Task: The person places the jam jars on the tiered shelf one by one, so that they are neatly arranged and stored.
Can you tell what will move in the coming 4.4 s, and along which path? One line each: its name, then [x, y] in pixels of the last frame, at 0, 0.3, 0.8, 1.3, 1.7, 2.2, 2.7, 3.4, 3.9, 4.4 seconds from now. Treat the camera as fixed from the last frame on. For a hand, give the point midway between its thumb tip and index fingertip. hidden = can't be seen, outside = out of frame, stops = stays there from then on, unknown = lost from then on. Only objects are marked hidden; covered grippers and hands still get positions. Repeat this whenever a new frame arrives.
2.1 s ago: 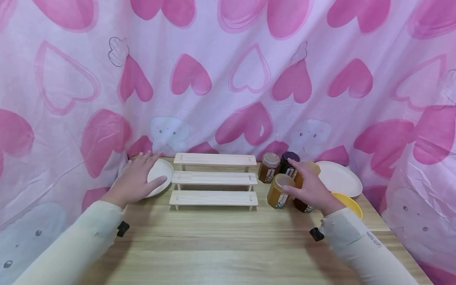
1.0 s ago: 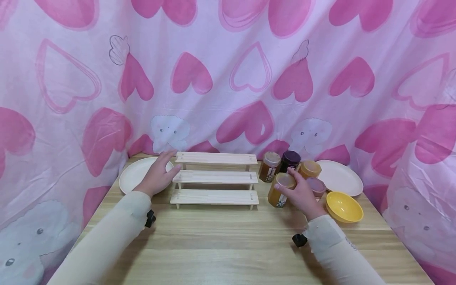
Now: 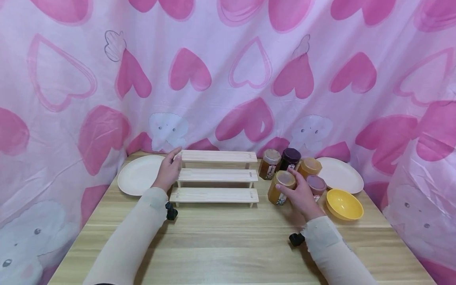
yellow jam jar: [281, 188] [281, 188] [280, 189] [279, 189] [280, 185] [278, 173] [262, 161] [233, 151] [213, 146] [201, 143]
right hand: [285, 176] [285, 177] [284, 179] [283, 180] [283, 175] [280, 161] [263, 150] [230, 138] [210, 132] [196, 130]

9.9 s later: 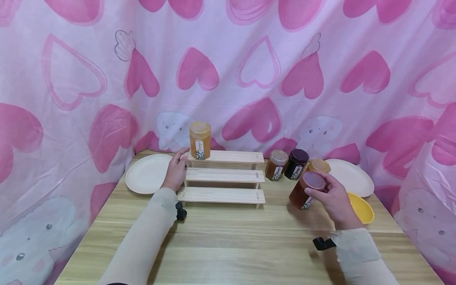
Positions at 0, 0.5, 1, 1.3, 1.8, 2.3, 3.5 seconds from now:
red jam jar: [307, 191] [291, 178] [273, 161] [265, 151] [252, 144] stops
right hand: [311, 180] [294, 165] [275, 147] [267, 137] [252, 131] [248, 131] [248, 130]

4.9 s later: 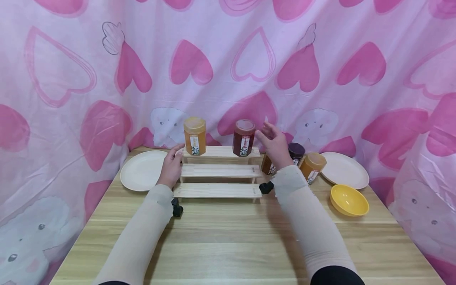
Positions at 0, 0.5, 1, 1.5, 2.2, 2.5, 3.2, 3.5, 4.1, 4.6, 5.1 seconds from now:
brown jam jar: [270, 162] [270, 162] [270, 162] [272, 160] [272, 159] [272, 161] [278, 163] [271, 164] [246, 166] [231, 164] [224, 162]
right hand: [261, 126] [282, 132] [281, 141] [279, 146] [274, 150] [272, 152] [282, 149] [274, 151] [249, 154] [231, 152] [222, 150]

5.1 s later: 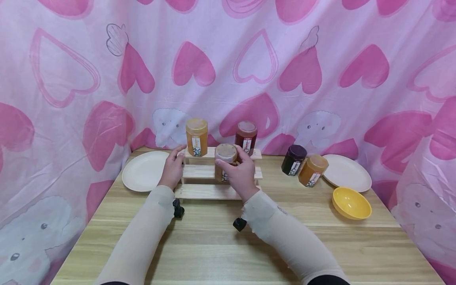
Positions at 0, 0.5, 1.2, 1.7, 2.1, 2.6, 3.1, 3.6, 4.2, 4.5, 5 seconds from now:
orange jam jar: [313, 171] [313, 171] [313, 171] [313, 171] [313, 171] [313, 171] [313, 171] [312, 171] [312, 172] [313, 174] [300, 173]
right hand: [223, 151] [219, 151] [219, 150] [222, 151] [253, 146] [315, 141] [332, 149] [322, 158] [319, 159] [319, 159] [306, 158]

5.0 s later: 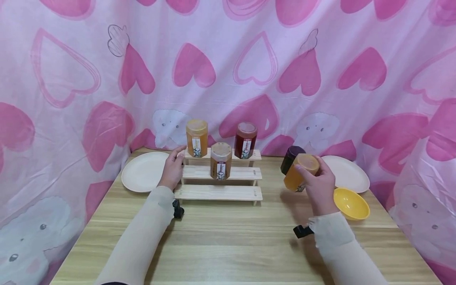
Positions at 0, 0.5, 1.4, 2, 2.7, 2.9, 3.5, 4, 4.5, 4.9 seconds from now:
orange jam jar: [301, 173] [279, 181] [227, 191] [205, 188] [197, 187] [196, 188] [195, 185] stops
right hand: [305, 158] [280, 168] [223, 179] [199, 175] [190, 176] [191, 176] [190, 176] [191, 173] [193, 172] [209, 169]

